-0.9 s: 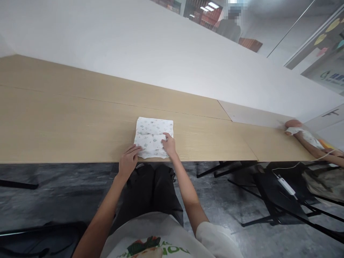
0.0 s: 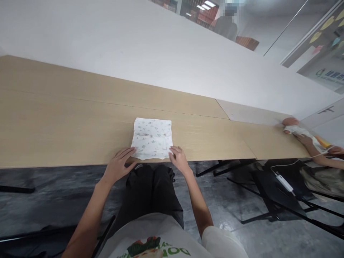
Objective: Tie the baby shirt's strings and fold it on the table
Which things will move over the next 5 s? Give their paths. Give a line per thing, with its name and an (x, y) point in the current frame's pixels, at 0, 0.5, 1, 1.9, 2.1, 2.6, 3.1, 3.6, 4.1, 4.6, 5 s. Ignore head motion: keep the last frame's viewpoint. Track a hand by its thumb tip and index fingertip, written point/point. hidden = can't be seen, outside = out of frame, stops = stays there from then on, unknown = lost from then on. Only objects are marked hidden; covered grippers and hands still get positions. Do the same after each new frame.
white patterned baby shirt: (152, 138) (151, 146) (151, 152) (151, 143) stops
left hand: (136, 161)/(137, 150) (132, 162)/(136, 158) (129, 158)/(129, 149) (136, 139)/(131, 131) (136, 138)/(132, 132) (132, 138)/(133, 134) (129, 140)/(132, 137) (126, 140)/(130, 139) (128, 141)/(131, 140) (133, 133)/(134, 131) (136, 135)/(137, 132)
right hand: (170, 153)/(167, 149) (171, 161)/(167, 157) (175, 154)/(173, 150) (171, 139)/(171, 134) (172, 137)/(171, 134) (171, 139)/(168, 135) (175, 143)/(172, 139) (180, 152)/(178, 148) (181, 152)/(178, 149) (167, 133)/(166, 131) (168, 134)/(165, 133)

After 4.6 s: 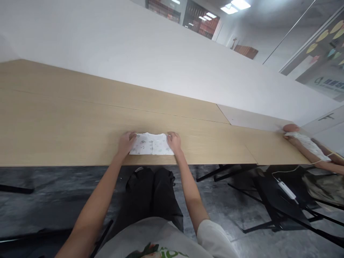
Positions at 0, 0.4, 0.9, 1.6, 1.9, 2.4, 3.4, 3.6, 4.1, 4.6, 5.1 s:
white patterned baby shirt: (152, 144) (152, 145) (152, 145) (152, 144) (152, 144) (152, 145) (153, 137) (156, 120) (159, 131) (156, 141) (159, 133)
left hand: (136, 136)/(137, 133) (139, 137)/(140, 135) (139, 138)/(138, 136) (139, 137)/(137, 136) (138, 138)/(137, 136) (139, 137)/(138, 136) (139, 127)/(139, 127) (136, 108)/(136, 108) (136, 108)/(129, 104) (134, 123)/(129, 123) (128, 119)/(129, 118)
right hand: (169, 137)/(168, 134) (169, 138)/(167, 136) (169, 137)/(167, 137) (170, 138)/(168, 137) (170, 138)/(168, 137) (169, 137)/(167, 137) (172, 130)/(171, 130) (179, 111)/(179, 114) (190, 110)/(189, 111) (180, 127)/(188, 129) (182, 119)/(181, 119)

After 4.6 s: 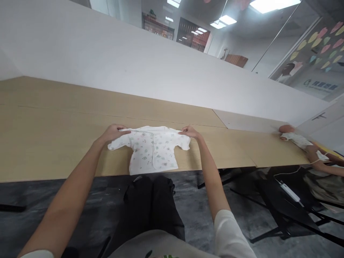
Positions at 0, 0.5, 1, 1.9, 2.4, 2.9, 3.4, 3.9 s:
white patterned baby shirt: (154, 148) (157, 140) (157, 140) (155, 142) stops
left hand: (132, 132)/(127, 132) (126, 128)/(127, 126) (133, 133)/(131, 130) (152, 140)/(153, 139) (152, 131)/(153, 132) stops
right hand: (177, 133)/(185, 135) (179, 125)/(178, 126) (178, 135)/(176, 132) (165, 140)/(164, 141) (156, 131)/(155, 130) (156, 131)/(154, 131) (156, 131)/(154, 130) (156, 130)/(154, 128)

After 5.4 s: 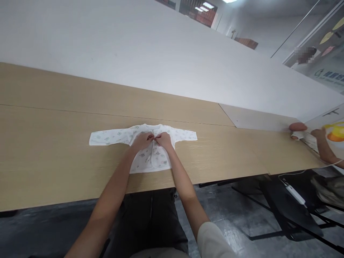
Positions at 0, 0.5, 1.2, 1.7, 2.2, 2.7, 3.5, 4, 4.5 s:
left hand: (153, 138)/(154, 139) (154, 140)/(155, 139) (152, 150)/(152, 150) (152, 150)/(151, 151) (154, 149)/(153, 150) (153, 150)/(154, 148) (135, 157)/(134, 151) (143, 168)/(141, 160) (143, 168)/(142, 160)
right hand: (157, 140)/(155, 143) (154, 136)/(154, 142) (156, 150)/(154, 149) (155, 150)/(155, 151) (156, 149)/(153, 150) (155, 148)/(155, 150) (177, 155)/(175, 154) (171, 160)/(172, 155) (169, 162)/(171, 157)

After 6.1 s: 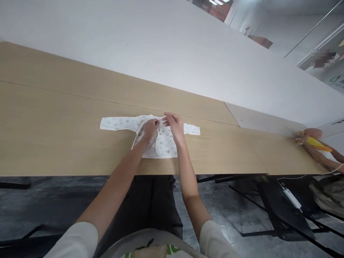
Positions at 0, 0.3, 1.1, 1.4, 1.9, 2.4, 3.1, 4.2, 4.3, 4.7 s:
right hand: (168, 115)/(161, 116) (162, 124)/(159, 123) (161, 123)/(158, 124) (162, 124)/(160, 123) (162, 124)/(160, 121) (162, 122)/(160, 119) (160, 123)/(159, 119) (161, 122)/(160, 121) stops

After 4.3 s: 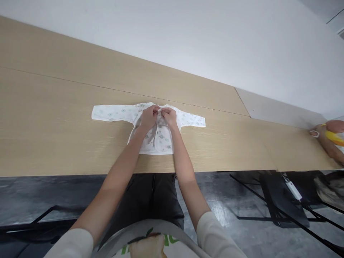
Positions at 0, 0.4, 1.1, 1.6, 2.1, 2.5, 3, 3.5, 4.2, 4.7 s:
left hand: (156, 113)/(160, 109) (157, 115)/(156, 116) (158, 122)/(160, 122) (159, 121)/(161, 121) (158, 119)/(161, 120) (158, 119)/(160, 121) (158, 120)/(159, 122) (157, 121)/(157, 122) (157, 120)/(158, 121) (157, 119)/(158, 115)
right hand: (162, 112)/(160, 110) (163, 114)/(162, 113) (162, 123)/(161, 124) (163, 123)/(162, 126) (162, 122)/(160, 123) (162, 122)/(161, 124) (163, 123)/(161, 125) (166, 120)/(164, 123) (162, 121)/(162, 123) (162, 120)/(160, 122)

